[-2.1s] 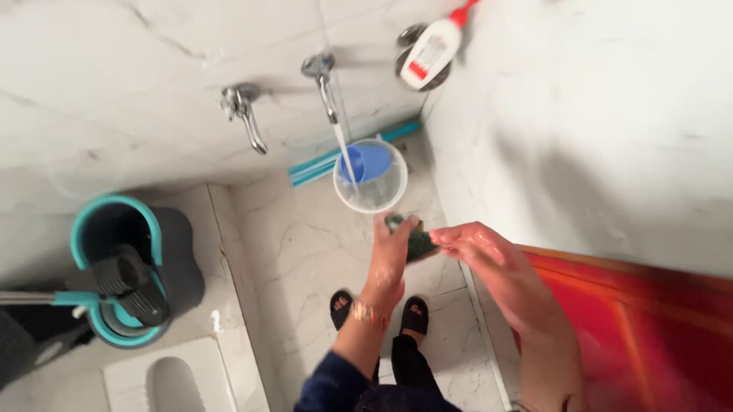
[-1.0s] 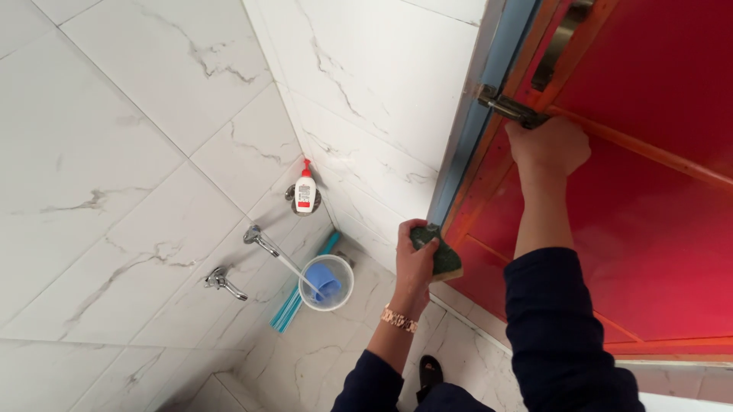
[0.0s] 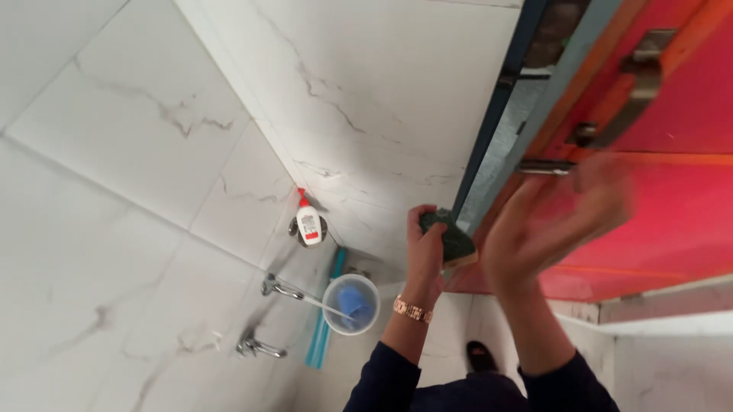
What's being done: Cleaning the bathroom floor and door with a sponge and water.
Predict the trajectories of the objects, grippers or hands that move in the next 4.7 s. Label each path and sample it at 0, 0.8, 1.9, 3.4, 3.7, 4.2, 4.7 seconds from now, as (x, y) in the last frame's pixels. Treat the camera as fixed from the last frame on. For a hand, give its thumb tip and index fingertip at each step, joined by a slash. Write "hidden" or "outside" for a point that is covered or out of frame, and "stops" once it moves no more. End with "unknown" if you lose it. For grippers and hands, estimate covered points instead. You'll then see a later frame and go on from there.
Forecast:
green and yellow sponge: (450, 238) (422, 279) (451, 308) (555, 278) (586, 258) (499, 257) (483, 265)
red and blue-grey door: (630, 172) (653, 205) (686, 372) (625, 379) stops
left hand: (440, 225)/(434, 207) (416, 260)/(413, 250) (447, 293)/(447, 276) (518, 246)/(518, 248) (505, 251)/(503, 250) (488, 252)/(483, 247) (479, 256)/(473, 251)
right hand: (543, 178)/(581, 176) (458, 251)/(466, 232) (508, 371)/(515, 377) (554, 282)/(562, 280) (579, 264)/(590, 255) (492, 263)/(492, 252) (479, 275)/(479, 262)

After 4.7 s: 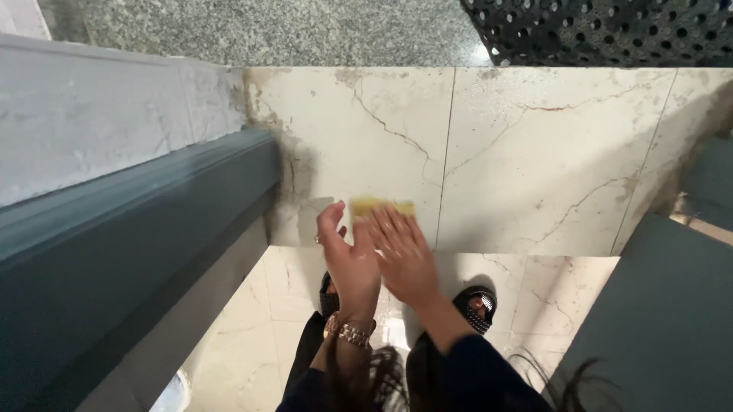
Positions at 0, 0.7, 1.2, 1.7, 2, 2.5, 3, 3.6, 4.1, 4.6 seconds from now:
green and yellow sponge: (383, 215) (330, 153) (308, 180) (531, 208) (454, 224) (684, 127) (386, 232) (612, 166) (718, 80) (361, 85)
left hand: (357, 221)/(341, 204) (344, 223)/(325, 206) (320, 221)/(305, 210) (372, 220)/(354, 205) (427, 226)/(404, 209) (460, 214)/(441, 197) (371, 210)/(347, 199) (420, 221)/(399, 206) (408, 206)/(390, 194) (316, 208)/(304, 194)
right hand: (376, 250)/(369, 217) (328, 190)/(312, 150) (303, 218)/(291, 184) (509, 234)/(515, 206) (437, 254)/(438, 231) (618, 128)/(680, 121) (372, 257)/(369, 240) (589, 172)/(624, 149) (680, 104)/outside (328, 106)/(365, 67)

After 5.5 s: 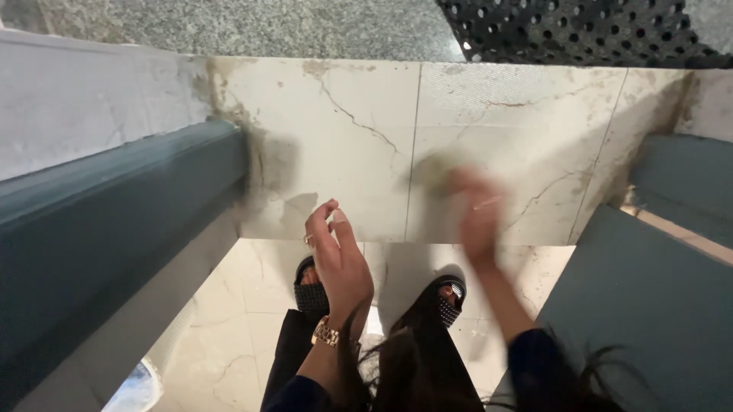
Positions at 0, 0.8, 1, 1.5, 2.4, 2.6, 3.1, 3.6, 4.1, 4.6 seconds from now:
green and yellow sponge: (441, 174) (317, 172) (340, 221) (614, 142) (588, 217) (569, 197) (306, 237) (366, 138) (259, 224) (456, 255)
left hand: (337, 216)/(334, 203) (304, 214)/(301, 203) (306, 219)/(303, 209) (334, 224)/(325, 213) (337, 237)/(330, 228) (336, 239)/(330, 227) (284, 254)/(277, 246) (263, 255)/(252, 237) (259, 262)/(248, 246) (335, 281)/(326, 260)
right hand: (467, 197)/(459, 176) (312, 200)/(316, 166) (329, 244)/(318, 222) (585, 154)/(630, 138) (567, 228)/(602, 213) (554, 207)/(593, 198) (273, 260)/(281, 234) (355, 156)/(371, 125) (258, 250)/(233, 225) (458, 268)/(438, 255)

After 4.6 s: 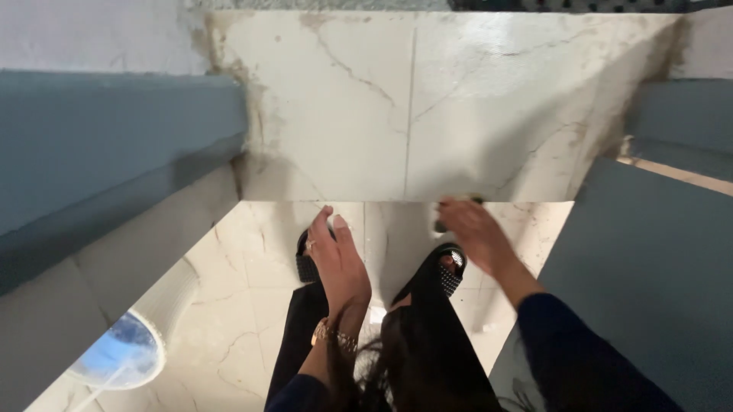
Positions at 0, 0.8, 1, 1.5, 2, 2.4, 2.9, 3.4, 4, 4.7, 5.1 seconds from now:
green and yellow sponge: (458, 213) (581, 178) (503, 178) (433, 272) outside outside outside hidden hidden hidden hidden
left hand: (341, 222)/(331, 208) (368, 203)/(365, 197) (354, 219)/(356, 216) (369, 339)/(356, 302) outside unknown
right hand: (460, 226)/(440, 214) (550, 184)/(555, 170) (491, 175)/(492, 177) (462, 272)/(448, 249) unknown

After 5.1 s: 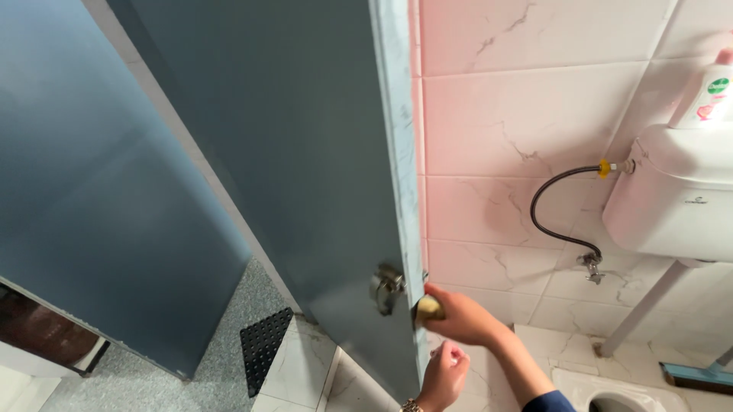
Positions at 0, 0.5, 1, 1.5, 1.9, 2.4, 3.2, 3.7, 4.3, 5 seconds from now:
green and yellow sponge: (428, 309) (367, 363) (315, 374) (294, 327) (201, 317) (136, 368) (104, 372) outside (88, 382) (96, 388)
red and blue-grey door: (304, 183) (260, 212) (180, 235) (125, 266) (95, 277) (107, 263) (69, 286) (73, 281) (62, 289) (56, 285)
left hand: (466, 359)/(460, 357) (379, 343)/(390, 330) (329, 371)/(328, 365) (246, 354)/(250, 362) (184, 353)/(156, 358) (138, 385)/(123, 400) (120, 386)/(96, 391) (117, 373)/(96, 381) (117, 386)/(94, 387) (129, 383)/(111, 393)
right hand: (426, 323)/(421, 297) (366, 377)/(376, 357) (314, 390)/(304, 374) (284, 343)/(281, 335) (187, 332)/(186, 329) (99, 365)/(112, 379) (65, 370)/(80, 380) outside (53, 373)/(62, 393) (65, 385)/(89, 398)

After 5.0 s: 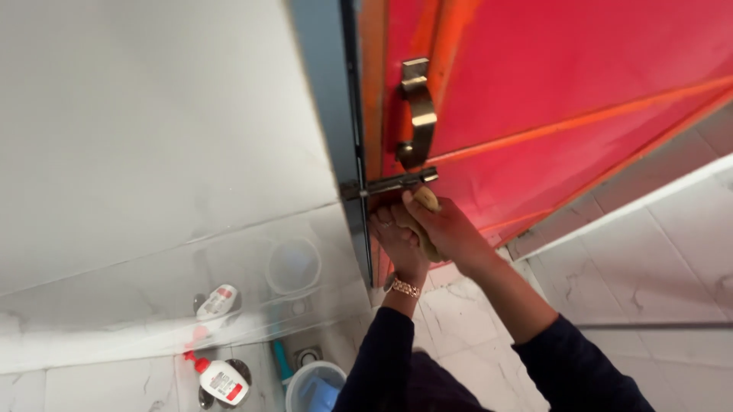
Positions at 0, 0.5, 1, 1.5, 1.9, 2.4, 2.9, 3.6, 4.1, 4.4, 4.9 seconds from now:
green and yellow sponge: (425, 220) (655, 305) outside outside outside outside outside outside outside outside outside
left hand: (425, 215)/(408, 207) (565, 280)/(554, 270) outside outside outside outside outside outside outside outside outside
right hand: (412, 192)/(412, 218) (715, 289)/(673, 245) outside outside outside outside outside outside outside outside outside

